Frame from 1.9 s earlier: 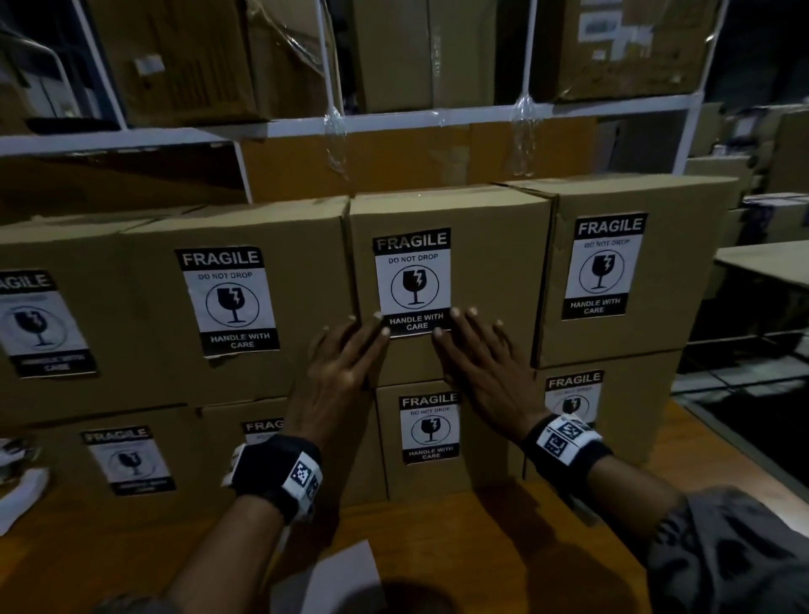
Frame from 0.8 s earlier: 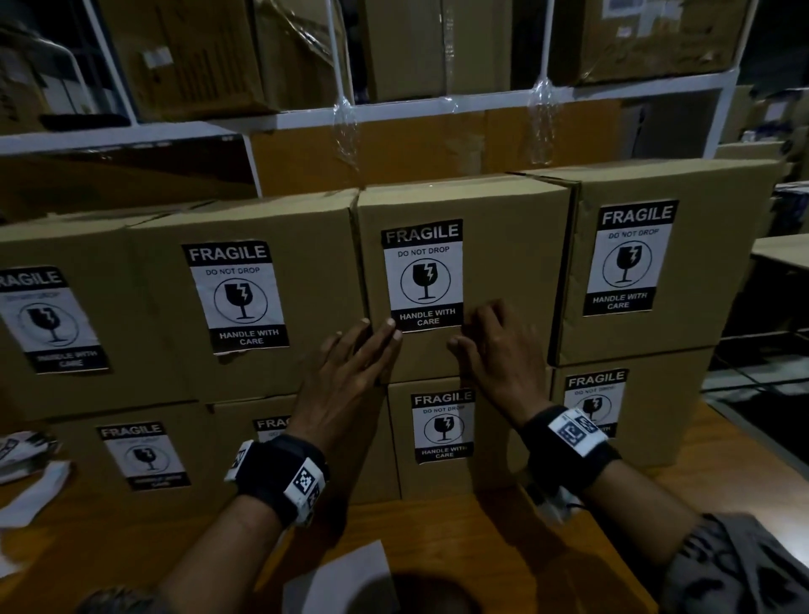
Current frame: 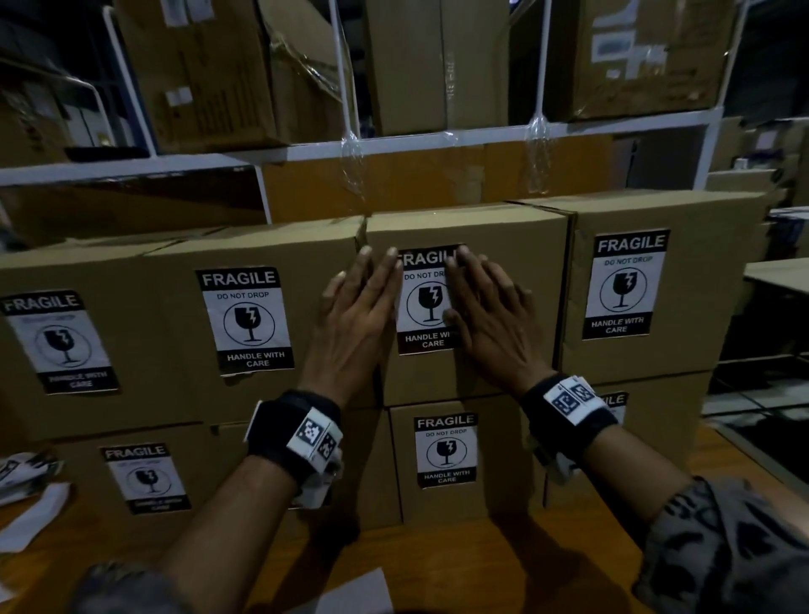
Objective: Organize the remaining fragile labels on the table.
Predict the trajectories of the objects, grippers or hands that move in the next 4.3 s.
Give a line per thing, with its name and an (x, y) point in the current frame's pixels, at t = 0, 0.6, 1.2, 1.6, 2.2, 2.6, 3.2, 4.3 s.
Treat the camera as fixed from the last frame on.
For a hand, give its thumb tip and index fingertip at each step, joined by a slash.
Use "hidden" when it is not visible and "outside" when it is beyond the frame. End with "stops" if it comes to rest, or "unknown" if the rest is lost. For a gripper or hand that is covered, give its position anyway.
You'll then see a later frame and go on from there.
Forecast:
left hand: (365, 325)/(387, 265) (388, 345)/(380, 281) (319, 372)/(290, 311) (305, 426)/(261, 370) (207, 455)/(225, 368) (171, 454)/(171, 389) (78, 464)/(48, 388) (52, 496)/(43, 420)
right hand: (451, 310)/(462, 261) (425, 354)/(506, 286) (393, 369)/(496, 297) (404, 399)/(415, 340) (262, 373)/(304, 349) (250, 387)/(271, 365) (106, 391)/(150, 366) (78, 380)/(53, 343)

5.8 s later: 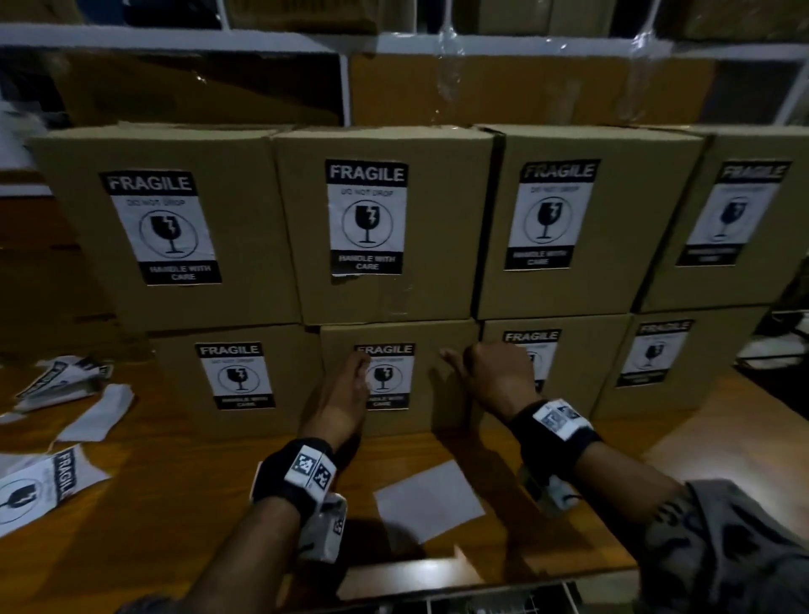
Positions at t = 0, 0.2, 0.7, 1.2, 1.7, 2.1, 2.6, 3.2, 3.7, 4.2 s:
white backing paper sheet: (429, 503) (429, 503) (429, 503) (429, 503) (368, 517) (305, 502) (177, 525) (199, 523) outside outside
left hand: (364, 373)/(374, 362) (390, 403)/(400, 372) (491, 356)/(514, 320) (391, 506)/(402, 481) (110, 609)/(126, 571) (35, 591)/(46, 560) outside (133, 577)/(155, 541) outside outside
right hand: (445, 347)/(478, 378) (502, 382)/(528, 408) (771, 306)/(763, 317) (482, 577)/(468, 507) (365, 545)/(375, 541) (276, 530)/(273, 543) (159, 514)/(157, 505) (236, 582)/(229, 567) outside outside

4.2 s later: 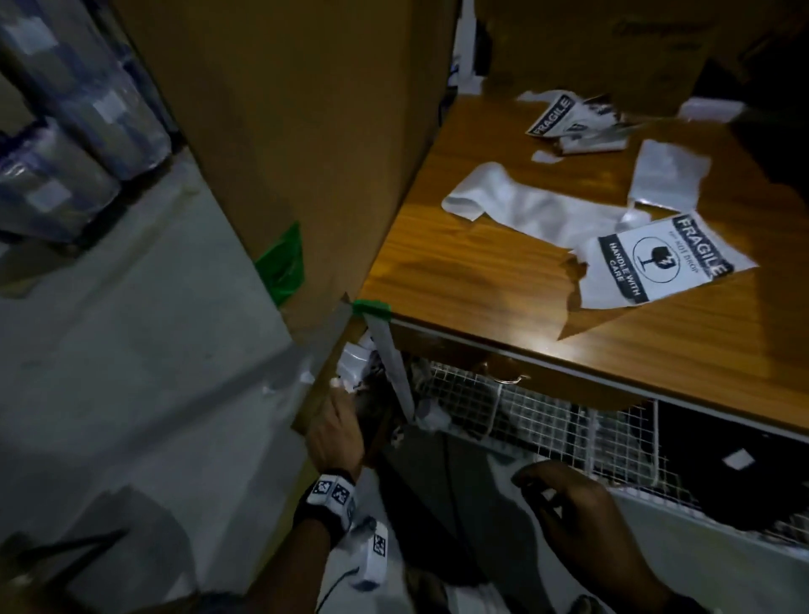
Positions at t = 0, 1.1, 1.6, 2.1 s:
fragile label on torn backing: (659, 260) (644, 268) (677, 232) (583, 102)
left hand: (333, 390)/(352, 400) (615, 284)/(601, 300) (707, 222)/(699, 215) (578, 101)/(569, 96)
right hand: (529, 505)/(515, 493) (710, 263)/(718, 222) outside outside

